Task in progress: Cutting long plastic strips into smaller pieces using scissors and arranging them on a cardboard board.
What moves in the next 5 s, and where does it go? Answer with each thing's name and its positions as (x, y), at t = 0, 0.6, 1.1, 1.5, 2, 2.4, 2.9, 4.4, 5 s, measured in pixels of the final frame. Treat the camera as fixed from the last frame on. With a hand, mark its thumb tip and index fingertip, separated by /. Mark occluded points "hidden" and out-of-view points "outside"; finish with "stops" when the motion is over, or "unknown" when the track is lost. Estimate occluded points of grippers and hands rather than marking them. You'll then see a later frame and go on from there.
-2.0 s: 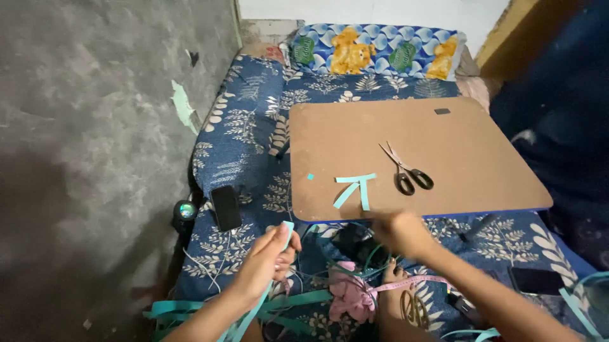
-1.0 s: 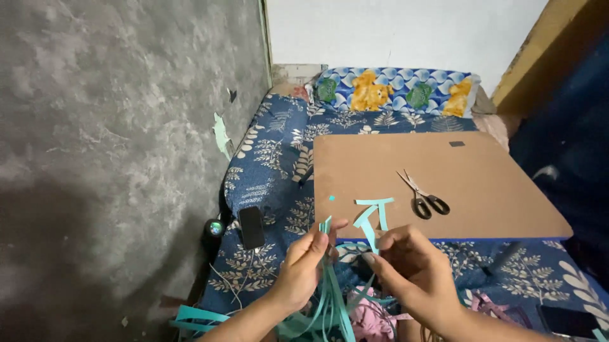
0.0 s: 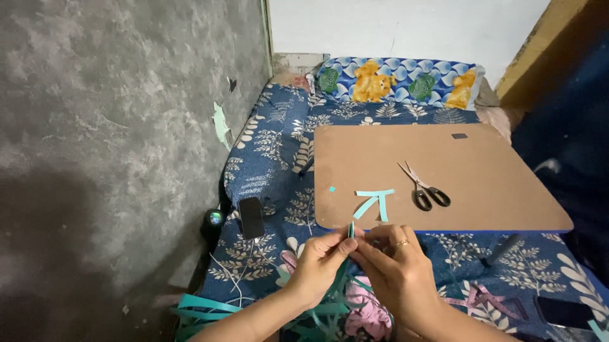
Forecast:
bundle of long teal plastic strips: (343, 271) (334, 287) (340, 283) (334, 244) (306, 228) (261, 232) (256, 246) (271, 257) (267, 263)
left hand: (354, 240)/(364, 232) (363, 251)/(373, 252) (354, 230)/(368, 230) (312, 193)/(329, 186) (221, 162)/(232, 152) (121, 179)/(127, 167) (130, 223)/(122, 223) (181, 205)/(174, 203) (163, 222)/(156, 219)
right hand: (355, 249)/(354, 238) (366, 245)/(361, 228) (367, 237)/(366, 204) (334, 253)/(323, 222) (332, 258)/(322, 223) (351, 274)/(328, 241) (330, 257)/(325, 245) (349, 292)/(323, 278) (352, 294)/(335, 293)

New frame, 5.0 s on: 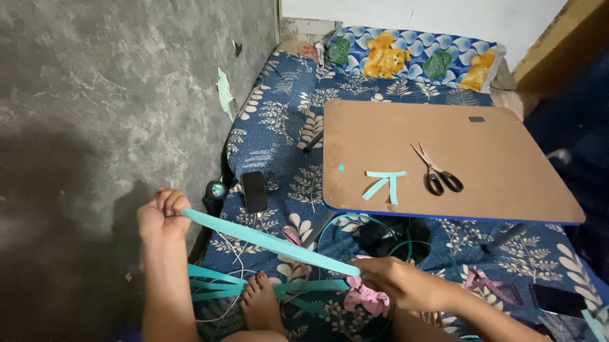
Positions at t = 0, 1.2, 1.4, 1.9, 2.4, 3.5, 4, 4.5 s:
bundle of long teal plastic strips: (276, 245) (342, 203) (323, 201) (295, 210) (296, 265) (305, 217) (312, 195) (326, 196)
left hand: (166, 197)/(159, 193) (284, 111)/(297, 115) (256, 118)/(259, 121) (198, 128)/(195, 127) (189, 182)/(139, 174) (366, 239)/(357, 241) (363, 209)/(353, 210) (364, 199)/(354, 204)
right hand: (366, 283)/(348, 281) (366, 241)/(359, 249) (367, 251)/(355, 249) (365, 258)/(368, 270) (368, 287)/(353, 282) (388, 235)/(399, 245) (389, 206)/(388, 206) (439, 178)/(441, 176)

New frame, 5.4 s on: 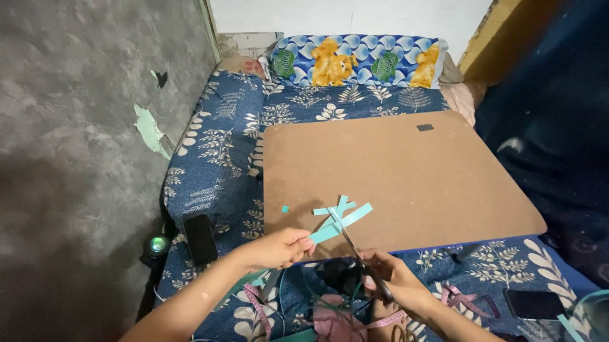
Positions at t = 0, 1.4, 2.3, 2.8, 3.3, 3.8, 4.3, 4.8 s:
bundle of long teal plastic strips: (271, 256) (265, 262) (263, 260) (260, 260) (262, 258) (218, 309) outside outside
black-handled scissors: (361, 258) (352, 255) (348, 257) (347, 259) (348, 257) (381, 206) (379, 224) (379, 224)
left hand: (311, 242)/(308, 256) (310, 240)/(305, 252) (307, 240)/(300, 252) (304, 239)/(298, 251) (306, 234)/(302, 247) (294, 287)/(301, 274) outside/(299, 317) outside
right hand: (363, 276)/(354, 262) (349, 270)/(348, 262) (342, 266)/(346, 265) (340, 267)/(349, 265) (334, 263)/(346, 258) (391, 202)/(388, 186) (309, 341)/(322, 277) outside

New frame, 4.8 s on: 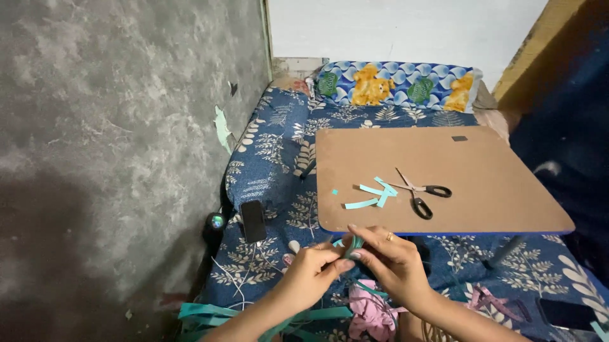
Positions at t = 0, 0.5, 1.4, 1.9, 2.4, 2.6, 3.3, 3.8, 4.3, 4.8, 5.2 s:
bundle of long teal plastic strips: (309, 290) (322, 290) (335, 286) (337, 277) (340, 262) (325, 244) (290, 218) (287, 212) (282, 212) (292, 214) (279, 213)
left hand: (351, 264)/(352, 266) (358, 256)/(354, 267) (365, 261)/(347, 277) (363, 258)/(378, 255) (353, 251)/(354, 272) (328, 218)/(339, 240) (294, 226)/(314, 237) (287, 215)/(307, 229) (281, 214)/(300, 226) (291, 217)/(311, 230) (272, 210)/(295, 224)
right hand: (356, 253)/(351, 227) (360, 245)/(352, 227) (379, 246)/(363, 230) (411, 226)/(401, 226) (425, 211)/(419, 207) (369, 232)/(359, 227) (317, 282)/(331, 275) (325, 280)/(334, 280) (329, 284)/(319, 269) (321, 271)/(322, 272) (324, 275)/(316, 277)

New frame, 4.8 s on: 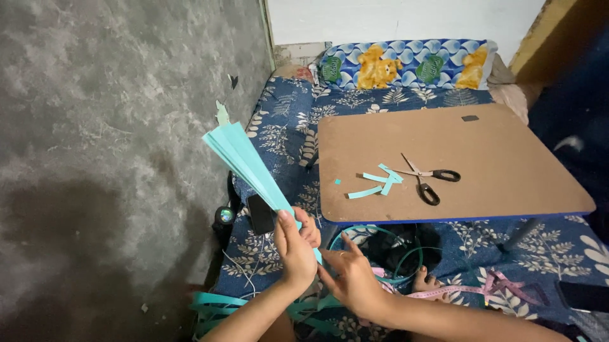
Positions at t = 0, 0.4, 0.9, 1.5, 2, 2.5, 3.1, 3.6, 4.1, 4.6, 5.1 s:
bundle of long teal plastic strips: (285, 209) (271, 209) (305, 209) (347, 258) (354, 257) (355, 263) (352, 266) (357, 244) (349, 238) (349, 237) (354, 238)
left hand: (282, 213)/(304, 225) (262, 206)/(287, 219) (304, 217)/(321, 240) (351, 255)/(350, 274) (358, 253)/(354, 273) (358, 258)/(344, 277) (378, 277)/(382, 274) (359, 246)/(364, 243) (349, 237)/(359, 240) (347, 236)/(349, 244) (347, 235)/(350, 245)
right hand: (318, 265)/(320, 265) (320, 269)/(313, 271) (337, 307)/(336, 311) (367, 233)/(354, 238) (398, 247)/(374, 235) (397, 221)/(405, 256) (398, 226)/(410, 267) (364, 234)/(371, 233) (362, 229)/(363, 234) (363, 230)/(358, 220) (360, 226)/(360, 230)

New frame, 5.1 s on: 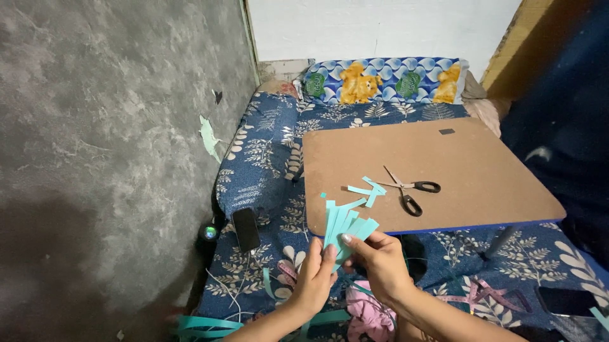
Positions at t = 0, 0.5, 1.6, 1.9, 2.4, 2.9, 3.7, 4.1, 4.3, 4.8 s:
bundle of long teal plastic strips: (339, 249) (338, 250) (333, 255) (328, 285) (329, 284) (323, 285) (347, 287) (343, 297) (342, 302) (338, 311)
left hand: (332, 246)/(336, 256) (334, 249)/(332, 261) (335, 251)/(336, 273) (339, 255)/(354, 251) (341, 259)/(354, 253) (338, 254)/(350, 240) (345, 273)/(358, 281) unknown
right hand: (345, 237)/(344, 241) (343, 239)/(346, 242) (346, 239)/(342, 215) (346, 246)/(340, 247) (348, 251)/(340, 253) (347, 249)/(337, 230) (375, 263)/(358, 254) (413, 309)/(390, 304) (421, 292)/(407, 280) outside

